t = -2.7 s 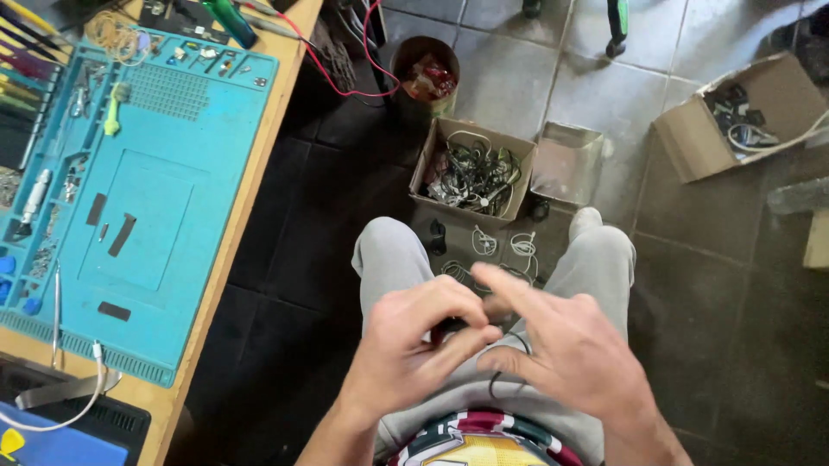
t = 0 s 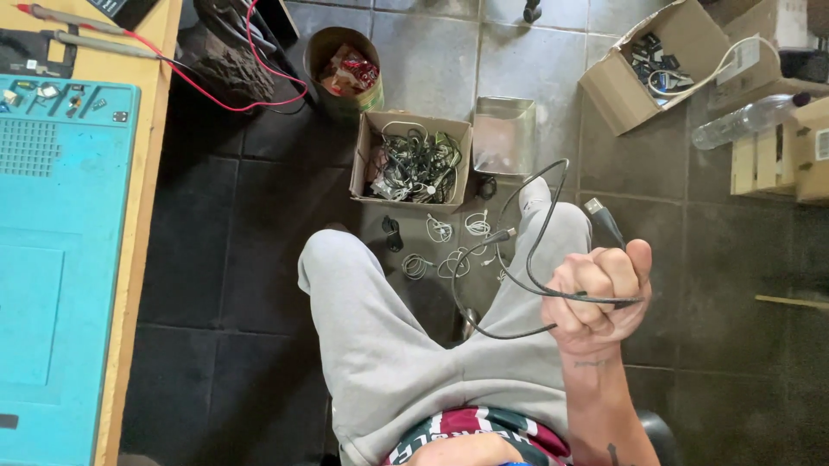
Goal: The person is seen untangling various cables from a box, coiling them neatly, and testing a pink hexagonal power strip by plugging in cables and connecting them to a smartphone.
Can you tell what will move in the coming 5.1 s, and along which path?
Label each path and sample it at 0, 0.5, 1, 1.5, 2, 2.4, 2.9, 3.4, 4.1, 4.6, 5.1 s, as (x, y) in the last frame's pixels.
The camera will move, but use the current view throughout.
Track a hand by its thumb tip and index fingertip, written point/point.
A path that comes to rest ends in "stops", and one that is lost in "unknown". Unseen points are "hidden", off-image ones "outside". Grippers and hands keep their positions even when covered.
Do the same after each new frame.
black USB cable: (534, 278) (529, 282) (534, 287) (546, 289) (540, 299) (545, 284) (548, 280) (542, 279) (533, 274) (575, 242) (582, 213)
green and blue vape: hidden hidden (479, 415) (40, 28) (54, 40) stops
right hand: (642, 244)/(630, 301) (639, 246)/(625, 302) (639, 255)/(631, 308) (659, 262)/(641, 314) (633, 271)/(624, 321) (581, 272)/(567, 318) (566, 277)/(531, 298) (554, 274)/(521, 292) (559, 267)/(527, 290) (579, 232)/(535, 228) (620, 176)/(566, 167)

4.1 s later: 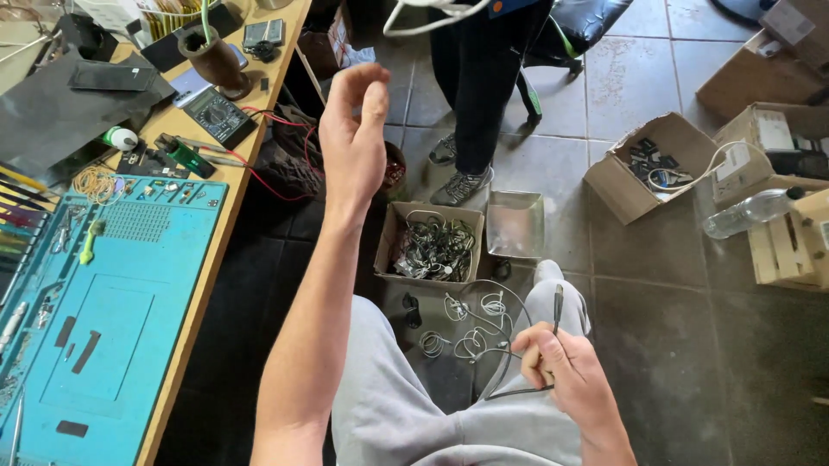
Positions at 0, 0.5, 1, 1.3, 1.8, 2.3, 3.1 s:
black USB cable: (521, 339) (548, 308) (548, 282) (500, 285) (473, 336) (435, 345) (415, 361)
pink power strip with white cord: hidden (330, 16) (361, 44) (371, 173) (352, 279) (356, 291) (369, 320)
left hand: (377, 86)/(386, 72) outside (385, 95)/(416, 154) (380, 242)/(391, 289) (386, 337)/(386, 361) (368, 354)/(373, 364) (392, 425)/(363, 410)
right hand: (542, 333)/(517, 355) (549, 298)/(516, 296) (572, 253)/(533, 246) (535, 317)/(469, 270) (449, 386)/(447, 303) (414, 372)/(400, 349) (394, 387)/(390, 366)

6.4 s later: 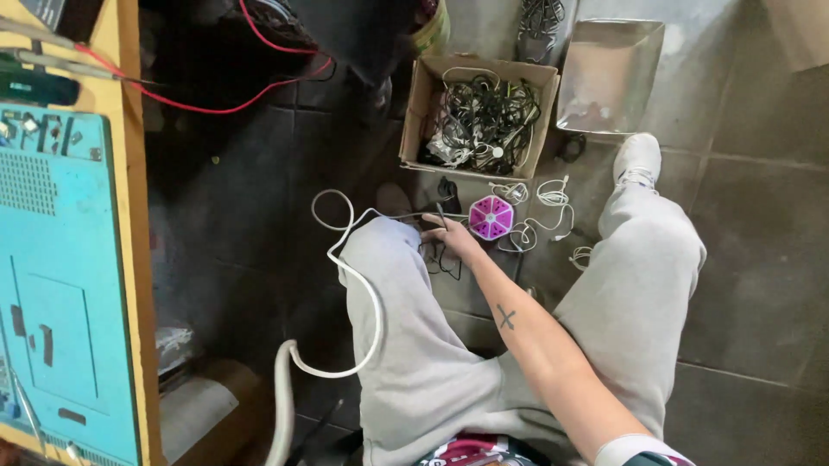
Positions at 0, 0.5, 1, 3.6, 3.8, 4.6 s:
black USB cable: (443, 249) (372, 192) (376, 162) outside outside (694, 305)
pink power strip with white cord: (491, 217) (503, 216) (508, 233) outside outside outside
right hand: (434, 235)/(419, 216) (364, 198)/(351, 186) (357, 173)/(350, 176) outside outside (817, 406)/outside

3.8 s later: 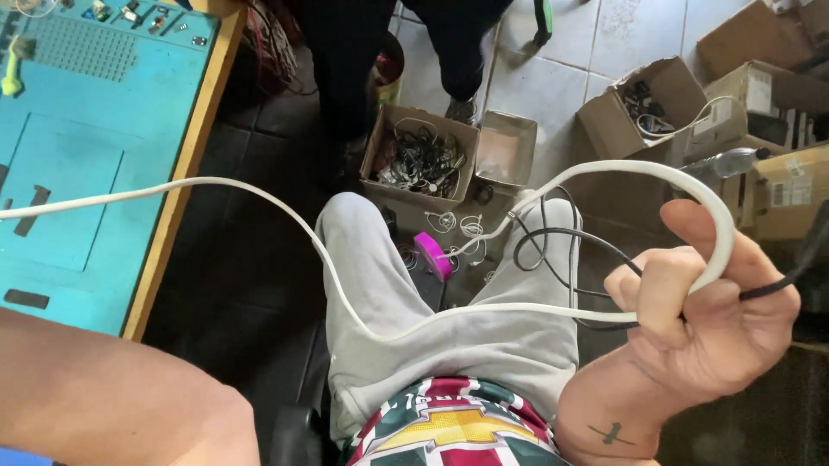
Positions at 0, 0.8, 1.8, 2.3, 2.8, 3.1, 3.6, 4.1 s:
black USB cable: (570, 243) (592, 211) (543, 230) (647, 234) (416, 129) (461, 149) (446, 167) (430, 224)
pink power strip with white cord: (433, 256) (418, 255) (408, 256) (408, 245) (454, 374) (398, 309) (239, 227) (128, 171)
right hand: (722, 290)/(681, 209) (656, 252)/(683, 271) (726, 229)/(660, 266) (672, 258)/(711, 274) (411, 144)/(385, 83) (450, 156)/(426, 121) (437, 178)/(411, 159) (419, 234)/(397, 227)

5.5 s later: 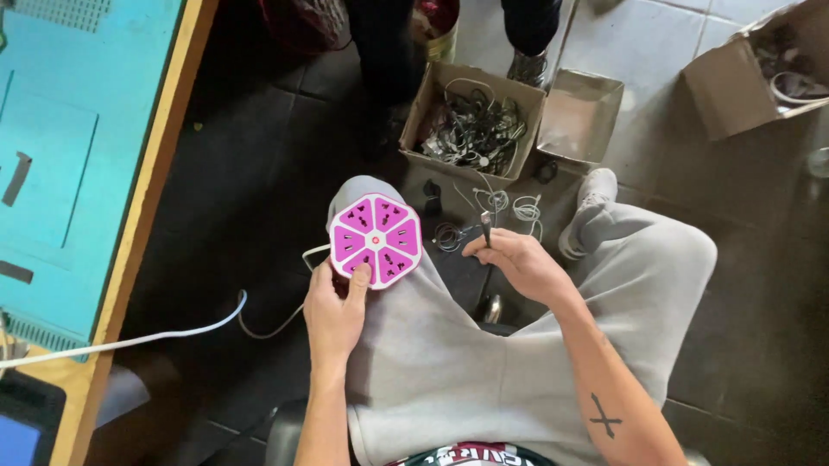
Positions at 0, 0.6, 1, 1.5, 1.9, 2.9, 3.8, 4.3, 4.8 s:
black USB cable: (482, 237) (465, 262) (427, 345) (478, 428) (516, 343) (466, 355) (408, 385) (496, 358) (469, 362)
left hand: (365, 264)/(341, 257) (353, 309)/(354, 305) (387, 319)/(393, 317) (188, 355)/(228, 391) (444, 384)/(452, 397) (378, 386)/(364, 347) (354, 353)/(357, 347) (464, 369)/(474, 357) (441, 350)/(433, 356)
right hand: (480, 252)/(466, 254) (464, 274)/(449, 270) (444, 354)/(430, 318) (727, 333)/(673, 347) (646, 339)/(588, 359) (642, 301)/(621, 296) outside (497, 357)/(476, 310) (509, 360)/(509, 357)

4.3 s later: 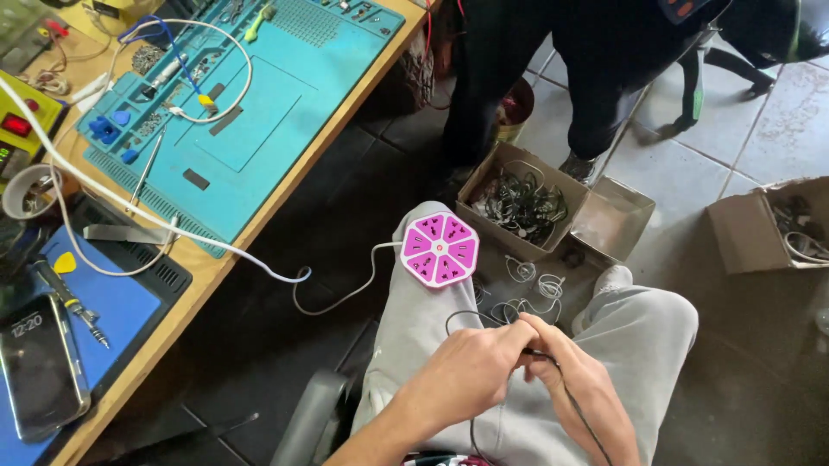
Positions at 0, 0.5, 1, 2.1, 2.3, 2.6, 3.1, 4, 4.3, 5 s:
black USB cable: (538, 357) (516, 352) (514, 365) (519, 394) (519, 391) (521, 397) (537, 413) (558, 426) (557, 434) (587, 425)
black USB tester: hidden (430, 29) (430, 29) (430, 29) (479, 155) (471, 232) (523, 337) (531, 356) (529, 355) (533, 345)
left hand: (509, 358)/(522, 347) (504, 324)/(496, 328) (488, 271)/(486, 283) (515, 177)/(487, 122) (508, 179)/(484, 127) (497, 242)/(484, 213) (525, 336)/(536, 321) (510, 352)/(532, 365) (514, 350)/(530, 361) (537, 361)/(541, 357)
right hand: (536, 361)/(524, 318) (545, 366)/(545, 366) (580, 360)/(559, 367) (583, 367)/(568, 360) (578, 370)/(562, 361) (575, 369)/(560, 360) (556, 374)/(553, 355) (579, 391)/(577, 378) (568, 396)/(569, 384) (559, 366)/(553, 368)

